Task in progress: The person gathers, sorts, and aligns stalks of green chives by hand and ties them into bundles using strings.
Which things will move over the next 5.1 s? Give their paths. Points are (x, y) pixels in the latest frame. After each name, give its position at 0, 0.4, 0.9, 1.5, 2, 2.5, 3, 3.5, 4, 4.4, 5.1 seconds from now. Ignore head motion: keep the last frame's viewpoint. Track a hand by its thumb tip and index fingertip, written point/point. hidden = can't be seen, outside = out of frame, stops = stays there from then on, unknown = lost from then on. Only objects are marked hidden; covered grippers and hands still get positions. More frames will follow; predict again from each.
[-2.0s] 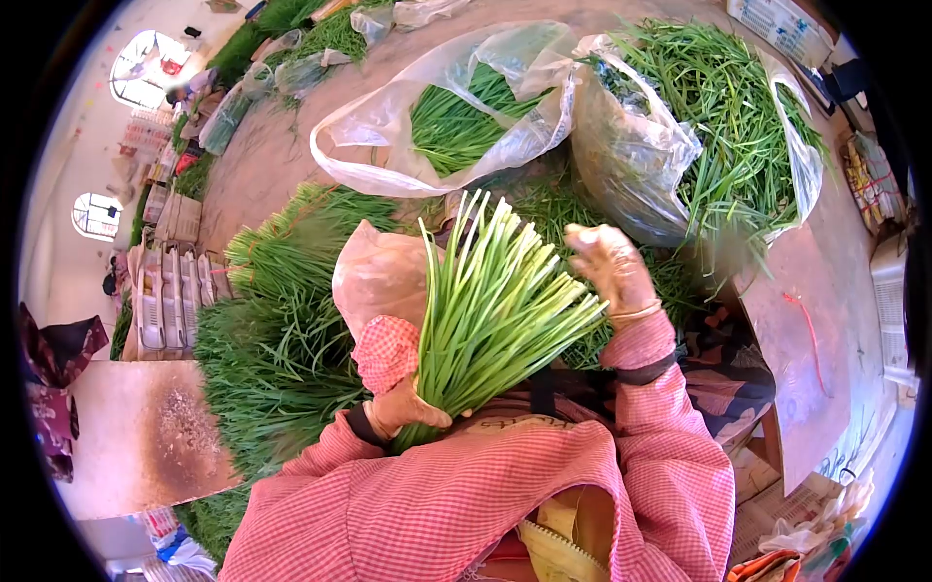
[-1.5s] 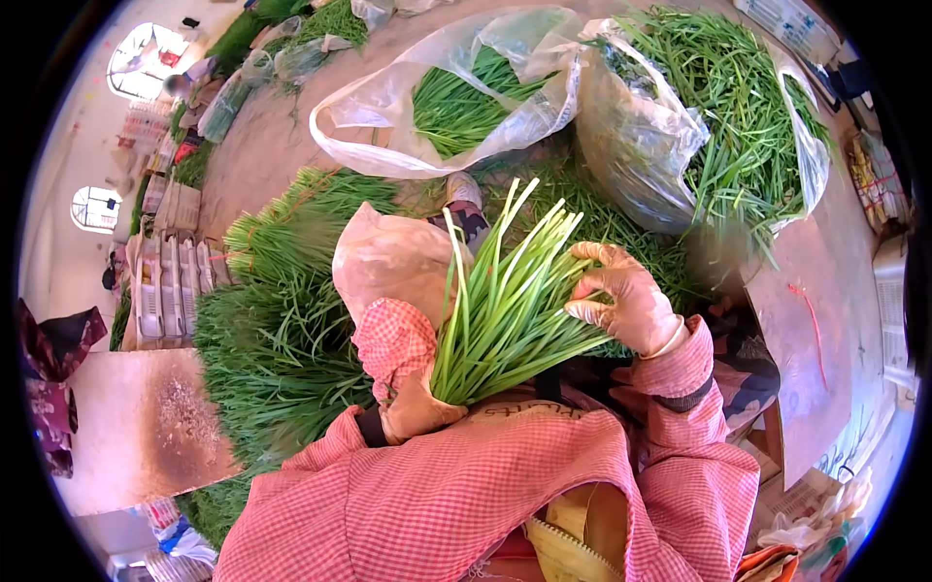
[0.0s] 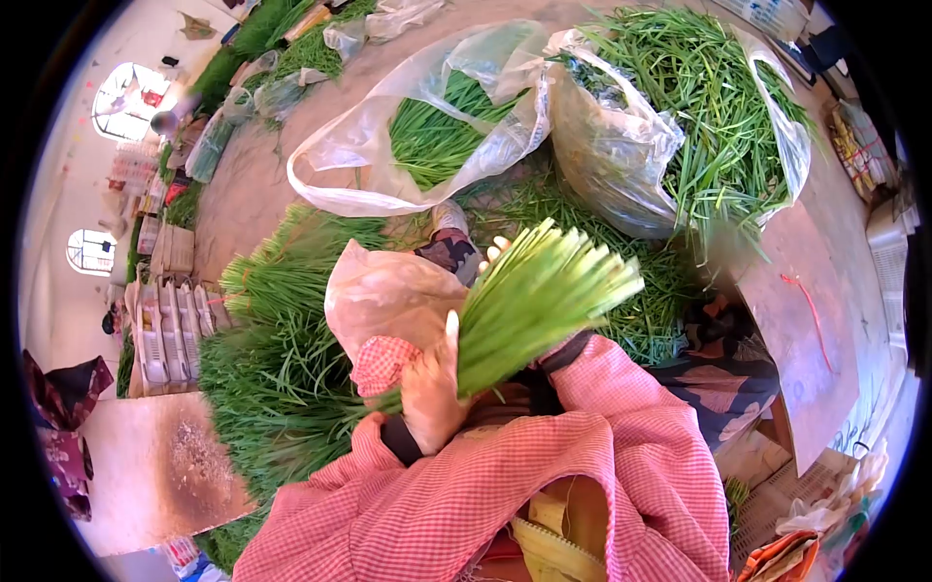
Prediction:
bunch of green chives: (527, 308) (536, 338) (531, 349) (494, 340) (479, 343) (492, 339) (490, 339) (481, 343) (482, 343) (493, 347) (497, 343)
left hand: (466, 381)/(446, 323) (482, 399)/(503, 320) (466, 382)/(515, 364) (468, 393)/(523, 363) (456, 390)/(499, 344) (484, 408)/(515, 363) (484, 412)/(511, 357) (469, 379)/(503, 342) (446, 349)/(498, 348) (496, 411)/(504, 339) (496, 406)/(503, 343)
right hand: (537, 258)/(492, 248) (528, 247)/(473, 250) (663, 180)/(591, 169) (544, 268)/(510, 264) (515, 340)/(502, 314) (631, 200)/(643, 185) (632, 148)/(622, 163) (541, 325)/(537, 287) (585, 244)/(573, 245) (528, 311)/(526, 264) (588, 261)/(606, 222)

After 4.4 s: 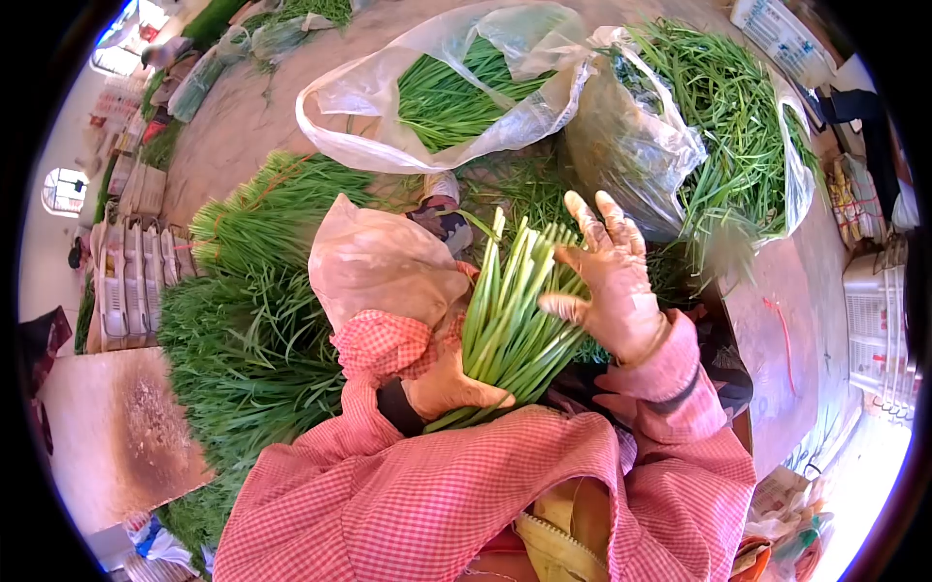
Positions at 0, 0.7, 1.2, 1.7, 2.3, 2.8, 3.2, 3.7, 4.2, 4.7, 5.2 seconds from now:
bunch of green chives: (510, 327) (512, 324) (509, 322) (505, 322) (537, 341) (512, 343) (576, 265) (803, 336) (769, 345) stops
clear plastic bag of chives: (449, 92) (449, 92) (449, 92) (449, 92) (449, 92) (449, 92) (449, 92) (449, 92) (449, 92) (449, 78) (404, 78)
left hand: (510, 396)/(518, 320) (507, 390)/(514, 323) (495, 382)/(516, 332) (490, 387)/(516, 335) (519, 406)/(539, 338) (462, 382)/(523, 349) (588, 265)/(602, 249) (765, 376)/(793, 294) (474, 136)/(411, 68) (304, 106)/(331, 91) (289, 144)/(330, 149)
right hand: (554, 296)/(558, 247) (612, 254)/(632, 220) (579, 315)/(579, 322) (621, 256)/(609, 224) (572, 234)/(570, 214) (651, 192)/(584, 173) (543, 288)/(594, 235) (786, 336)/(787, 303) (765, 338)/(797, 330) (503, 68)/(492, 36) (453, 154)/(447, 134)

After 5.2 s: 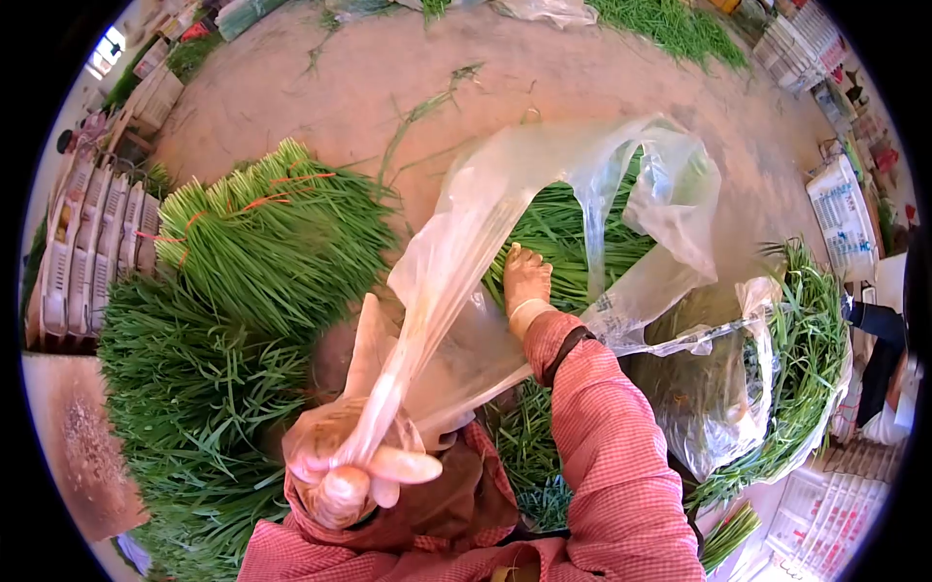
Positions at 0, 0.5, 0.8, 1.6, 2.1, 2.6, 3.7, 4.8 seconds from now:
bunch of green chives: hidden (530, 268) (598, 247) (622, 295) (903, 352) outside outside (533, 559)
clear plastic bag of chives: (553, 255) (568, 255) (601, 253) (671, 388) stops
left hand: (352, 491)/(423, 469) (349, 439)/(399, 423) (371, 365)/(362, 325) (619, 307)/(610, 239) unknown
right hand: (512, 283)/(514, 249) (536, 280)/(541, 274) (620, 269)/(610, 258) (599, 342)/(656, 295) (842, 396)/(886, 307) (681, 554)/(684, 520) outside/(691, 561) (584, 559)/(587, 529)

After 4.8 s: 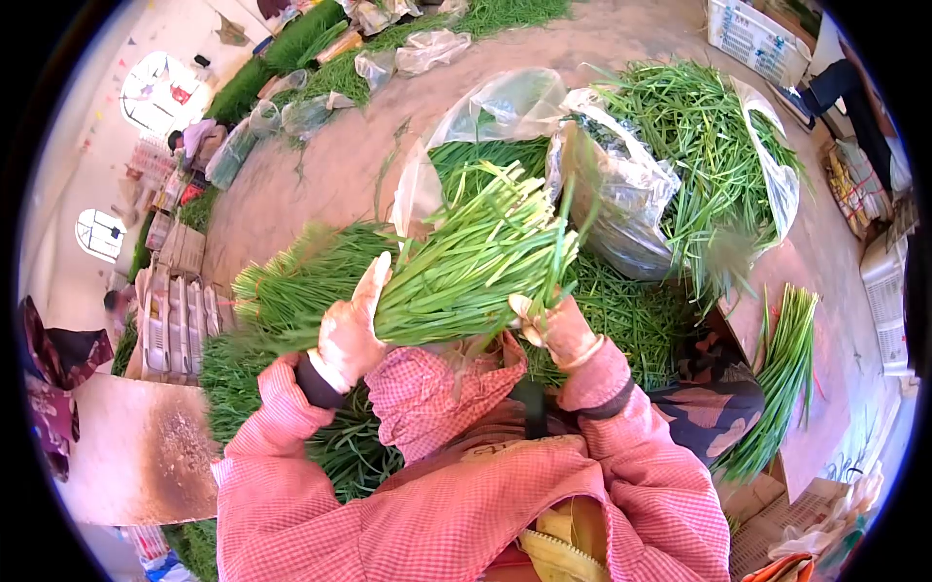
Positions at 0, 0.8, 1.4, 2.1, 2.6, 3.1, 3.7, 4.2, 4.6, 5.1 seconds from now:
bunch of green chives: (444, 279) (427, 270) (412, 280) (420, 282) (443, 350) (464, 376) (471, 379) (473, 379) (470, 380) (459, 376)
left hand: (400, 325)/(382, 253) (343, 276)/(371, 243) (341, 274)/(382, 243) (343, 276)/(383, 246) (366, 380)/(390, 324) (424, 460)/(452, 424) (443, 461)/(460, 413) (459, 462)/(466, 402) (453, 466)/(462, 416) (457, 454)/(456, 408)
right hand: (517, 300)/(520, 287) (629, 269)/(622, 265) (631, 297)/(654, 266) (640, 296)/(656, 275) (550, 288)/(529, 309) (587, 280)/(578, 256) (533, 294)/(523, 289) (504, 350)/(490, 308) (553, 242)/(548, 252) (534, 340)/(535, 342)

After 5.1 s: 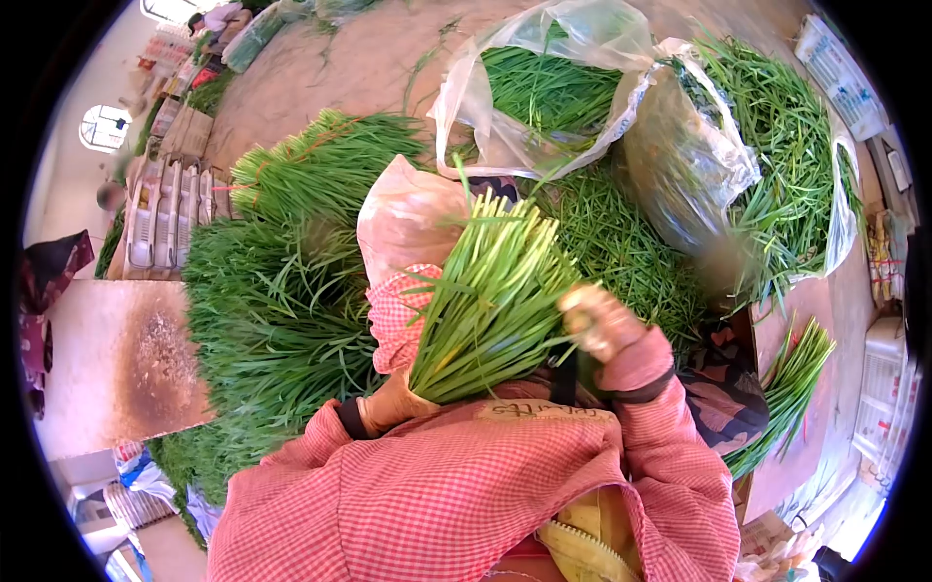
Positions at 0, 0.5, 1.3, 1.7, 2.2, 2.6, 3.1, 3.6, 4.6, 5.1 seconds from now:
bunch of green chives: (484, 313) (479, 318) (473, 326) (493, 322) (501, 324) (506, 333) (502, 329) (487, 291) (464, 229) (555, 261)
right hand: (578, 293)/(577, 294) (617, 250)/(639, 223) (502, 313)/(486, 290) (684, 173)/(671, 165) (625, 196)/(644, 177) (611, 166)/(619, 165) (651, 183)/(670, 166) (614, 206)/(578, 216) (737, 259)/(729, 257) (620, 207)/(544, 186)

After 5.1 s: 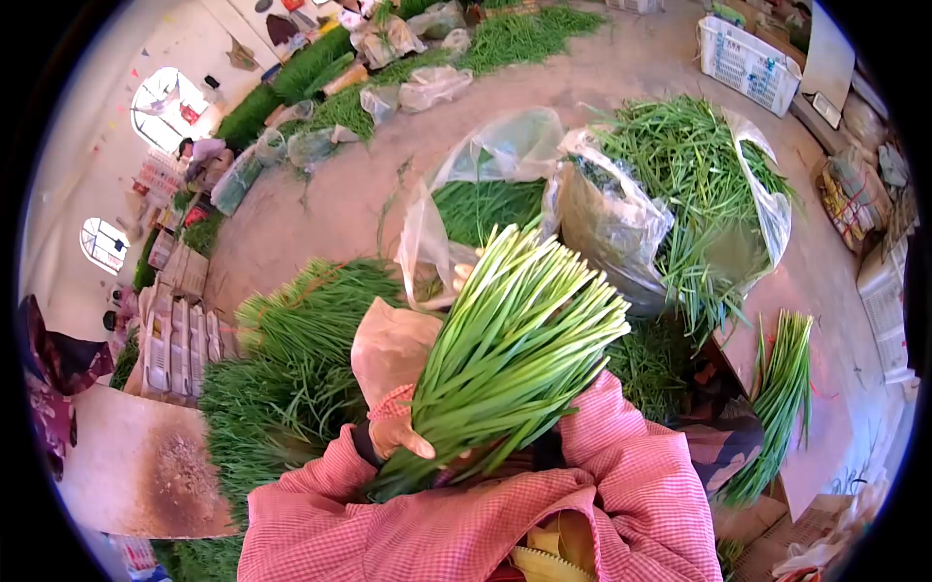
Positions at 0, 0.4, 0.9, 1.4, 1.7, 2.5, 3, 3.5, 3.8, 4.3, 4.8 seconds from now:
bunch of green chives: (502, 356) (504, 400) (543, 419) (537, 421) (542, 420) (520, 417) (530, 415) (524, 424) (493, 409) (499, 404) (507, 389)
left hand: (432, 461)/(468, 402) (401, 431)/(363, 336) (486, 446)/(519, 405) (483, 460)/(513, 419) (493, 461)/(512, 418) (473, 443)/(505, 421) (493, 478)/(511, 409) (470, 468)/(498, 426) (462, 452)/(495, 413) (468, 460)/(505, 414) (498, 436)/(528, 402)
right hand: (546, 299)/(486, 301) (518, 312)/(479, 317) (598, 272)/(559, 276) (699, 291)/(674, 286) (610, 312)/(590, 300) (551, 373)/(545, 353) (557, 358)/(552, 347) (559, 289)/(550, 305) (619, 349)/(640, 323) (532, 350)/(520, 321) (584, 403)/(598, 363)

